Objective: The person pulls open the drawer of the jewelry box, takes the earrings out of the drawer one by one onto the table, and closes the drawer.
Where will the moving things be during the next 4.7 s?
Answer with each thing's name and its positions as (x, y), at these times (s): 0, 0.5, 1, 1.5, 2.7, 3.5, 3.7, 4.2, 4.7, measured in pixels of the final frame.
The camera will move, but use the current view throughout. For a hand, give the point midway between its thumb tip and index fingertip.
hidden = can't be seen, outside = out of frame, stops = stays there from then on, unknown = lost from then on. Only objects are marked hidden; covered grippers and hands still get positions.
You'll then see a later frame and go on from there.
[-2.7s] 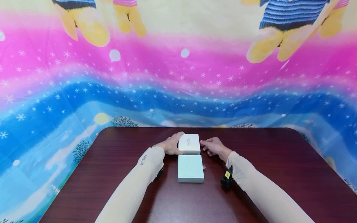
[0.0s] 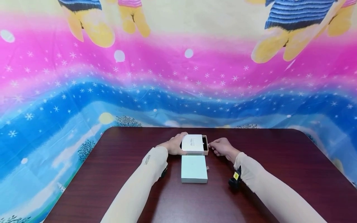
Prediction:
right hand: (211, 146) (211, 147) (211, 147) (212, 147) (217, 146) (219, 147) (219, 147) stops

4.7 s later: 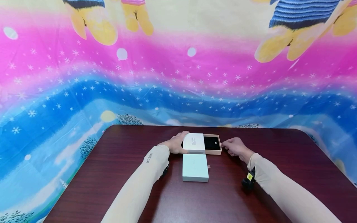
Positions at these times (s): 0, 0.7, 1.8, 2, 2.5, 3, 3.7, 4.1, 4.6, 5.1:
right hand: (224, 146) (225, 146) (227, 146) (228, 146) (229, 146) (229, 147) (230, 143) (230, 140) (229, 138) (225, 138)

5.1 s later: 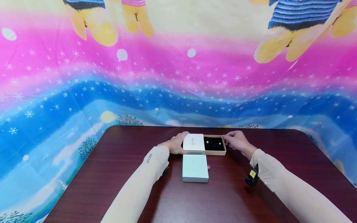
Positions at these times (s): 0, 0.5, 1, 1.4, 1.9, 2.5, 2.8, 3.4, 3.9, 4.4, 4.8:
right hand: (225, 138) (222, 139) (217, 141) (215, 141) (213, 142) (212, 141) (211, 142) stops

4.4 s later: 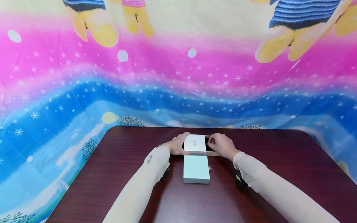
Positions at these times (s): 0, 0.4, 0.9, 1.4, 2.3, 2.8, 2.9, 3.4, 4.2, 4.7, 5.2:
small pearl earring: (209, 143) (209, 143) (209, 142) (209, 142) (210, 140) (212, 140) (213, 140) (215, 139) (220, 137) (222, 136) (225, 135)
right hand: (210, 144) (210, 144) (210, 143) (210, 143) (212, 141) (214, 141) (215, 141) (217, 140) (222, 139) (225, 137) (228, 136)

